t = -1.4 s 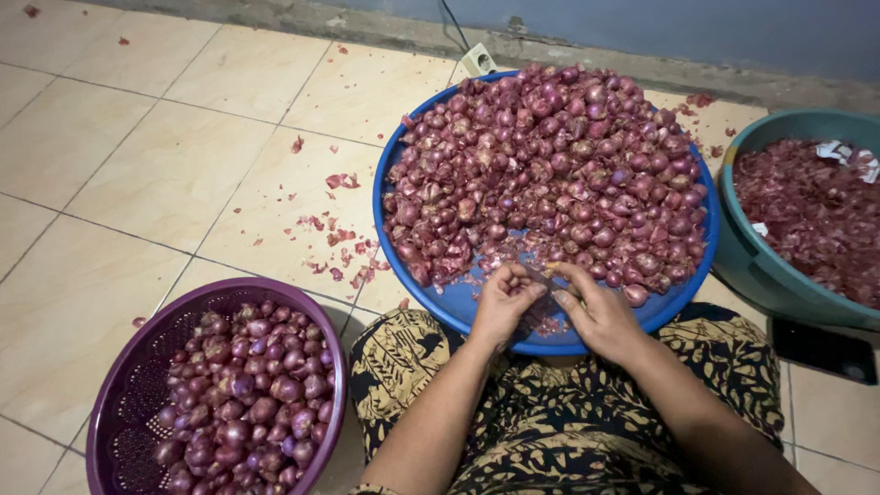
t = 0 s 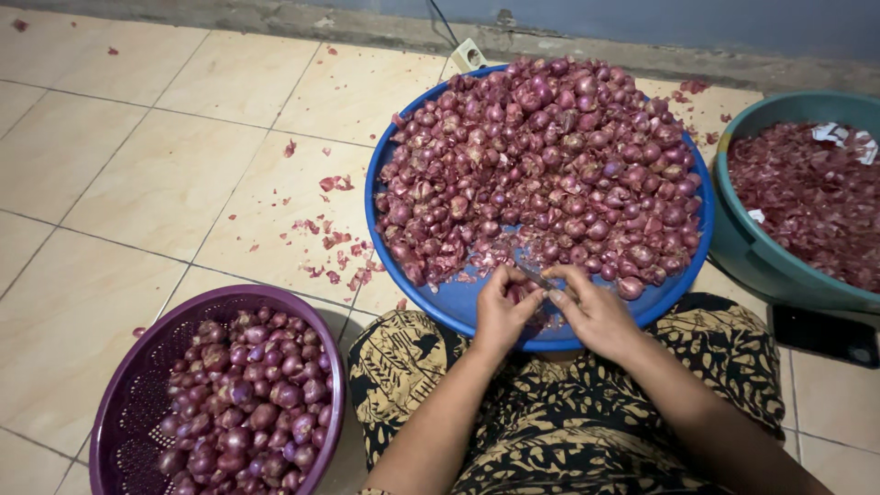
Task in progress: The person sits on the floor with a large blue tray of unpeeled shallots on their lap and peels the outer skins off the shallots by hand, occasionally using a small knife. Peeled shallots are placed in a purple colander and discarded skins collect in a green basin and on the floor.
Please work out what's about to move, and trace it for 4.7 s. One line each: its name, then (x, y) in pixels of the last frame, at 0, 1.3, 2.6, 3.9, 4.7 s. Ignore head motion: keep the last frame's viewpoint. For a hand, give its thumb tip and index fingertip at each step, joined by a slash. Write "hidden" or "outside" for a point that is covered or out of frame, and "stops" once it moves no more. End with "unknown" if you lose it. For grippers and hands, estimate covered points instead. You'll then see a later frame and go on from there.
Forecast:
small knife with green handle: (546, 282) (554, 278) (557, 246) (549, 270) (543, 271)
left hand: (543, 292)/(527, 284) (531, 280)/(543, 276) (375, 290)/(346, 267) (526, 270)/(523, 258) (526, 271)/(521, 264)
right hand: (556, 295)/(553, 273) (566, 286)/(555, 269) (554, 262)/(554, 239) (556, 267)/(543, 251) (552, 279)/(546, 256)

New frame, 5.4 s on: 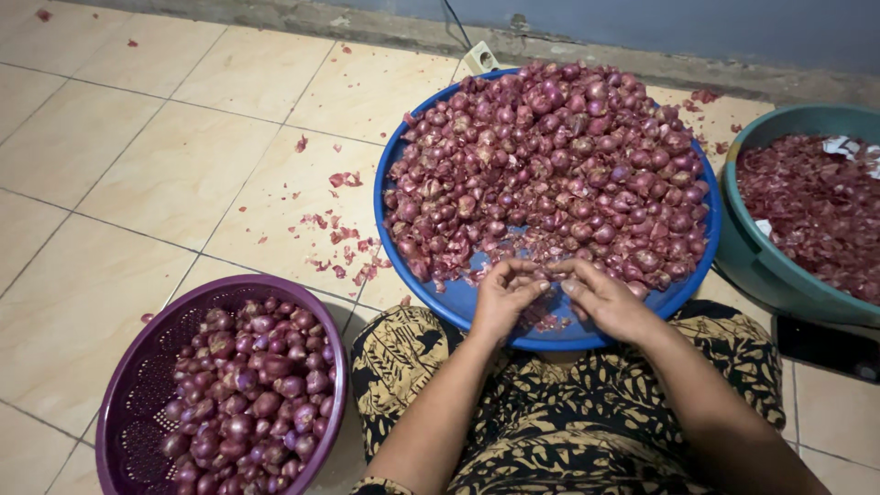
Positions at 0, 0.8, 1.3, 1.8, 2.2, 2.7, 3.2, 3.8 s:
small knife with green handle: (557, 282) (553, 276) (560, 275) (576, 274) stops
right hand: (564, 285)/(551, 271) (563, 285)/(548, 267) (575, 276)/(558, 263) (569, 289)/(577, 265) (559, 278)/(559, 273) (557, 284)/(565, 268) stops

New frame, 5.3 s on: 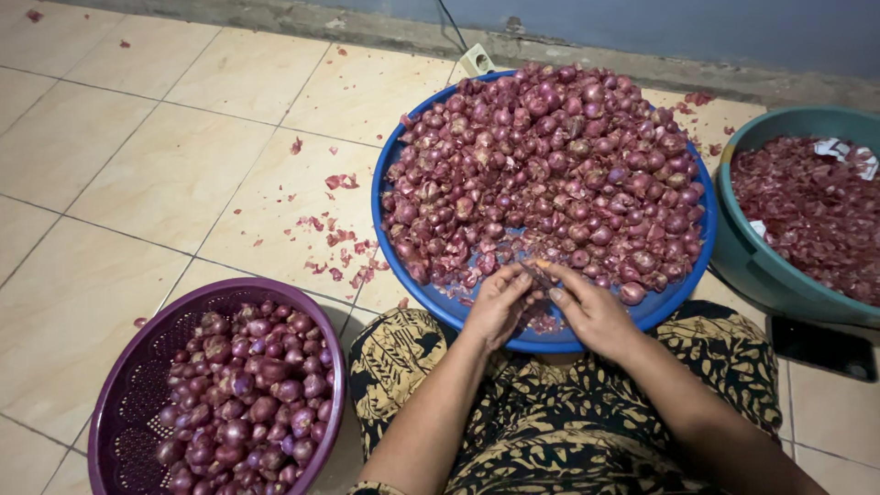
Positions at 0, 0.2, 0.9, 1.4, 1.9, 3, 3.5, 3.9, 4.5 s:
small knife with green handle: (550, 281) (548, 281) (574, 278) (551, 285) (567, 278) (556, 280) (563, 281) (562, 277) (554, 280)
right hand: (554, 292)/(548, 266) (553, 292)/(548, 270) (574, 267)/(568, 265) (558, 293)/(553, 265) (572, 278)/(559, 261) (564, 285)/(551, 261) (567, 291)/(554, 264) (569, 288)/(556, 261) (565, 289)/(553, 268)

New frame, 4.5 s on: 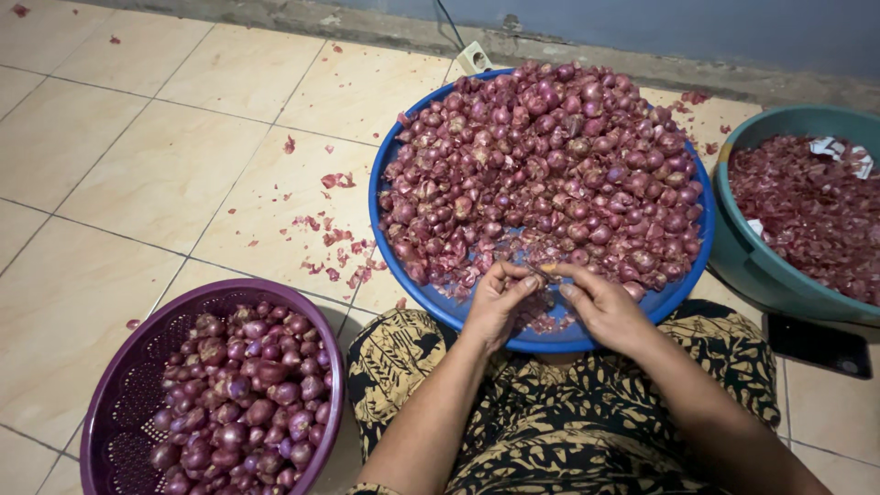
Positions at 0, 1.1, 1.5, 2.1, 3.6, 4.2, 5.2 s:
right hand: (564, 289)/(552, 267) (569, 289)/(555, 265) (568, 290)/(555, 266) (565, 298)/(547, 274) (581, 281)/(569, 256) (564, 289)/(548, 267) (556, 301)/(544, 276)

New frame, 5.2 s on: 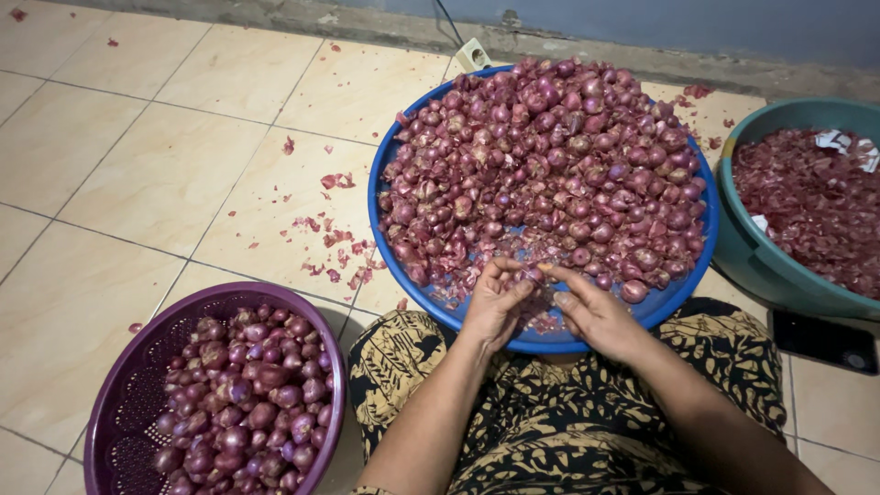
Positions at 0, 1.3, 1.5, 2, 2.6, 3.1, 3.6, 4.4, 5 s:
small knife with green handle: (553, 283) (557, 281) (554, 282) (557, 282) (574, 282) (570, 278) (555, 279) (579, 259) (641, 244)
reddish-purple shallot: (531, 276) (530, 270) (530, 271) (533, 276) (554, 295) (542, 288) (545, 294) hidden hidden
left hand: (527, 283)/(517, 266) (524, 277)/(520, 261) (521, 276)/(520, 263) (525, 278)/(528, 263) (548, 305)/(547, 278) (539, 291)/(539, 264) (546, 295)/(542, 279) (326, 291)/(312, 289) (474, 282)/(465, 265)
right hand: (558, 300)/(546, 274) (566, 294)/(556, 268) (557, 296)/(546, 273) (566, 288)/(549, 268) (563, 284)/(564, 283) (570, 294)/(567, 262) (559, 283)/(551, 264) (567, 266)/(565, 250) (619, 251)/(612, 237)

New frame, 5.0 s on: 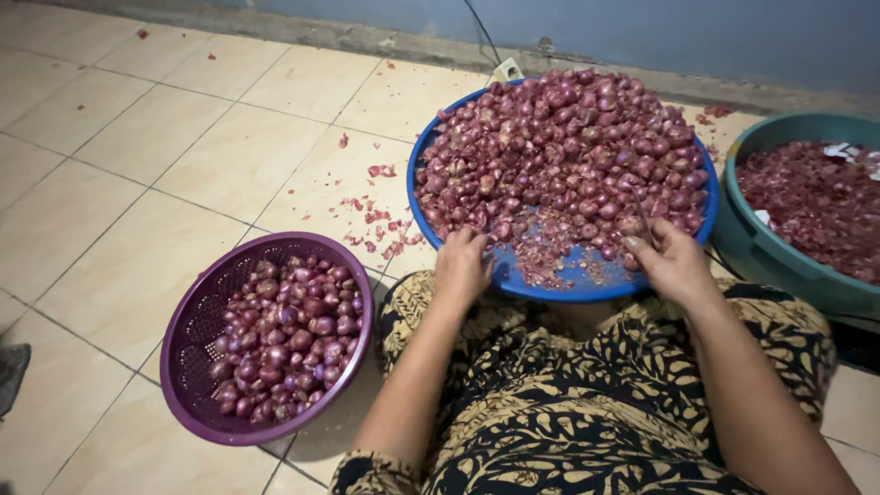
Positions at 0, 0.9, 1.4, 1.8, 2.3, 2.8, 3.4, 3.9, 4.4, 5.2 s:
small knife with green handle: (649, 232) (581, 263) (580, 266) (577, 255) (570, 257) (562, 270) (552, 264) (566, 261) (567, 264) (627, 242)
small red shallot: hidden hidden hidden (548, 249) (556, 259) (549, 265) (537, 262) (548, 259) (545, 259) (536, 270)
left hand: (493, 258)/(486, 243) (520, 232)/(529, 217) (525, 243)/(522, 234) (552, 237)/(547, 241) (554, 257)/(555, 253) (547, 267)/(549, 262) (535, 260)/(535, 255) (544, 265)/(538, 247) (538, 261)/(540, 249) (537, 257)/(537, 255)
right hand: (628, 237)/(623, 226) (567, 270)/(567, 262) (564, 275)/(562, 263) (551, 265)/(558, 243) (565, 252)/(559, 241) (566, 271)/(558, 263) (556, 275)/(547, 258) (574, 270)/(562, 253) (576, 272)/(566, 254) (621, 254)/(633, 237)

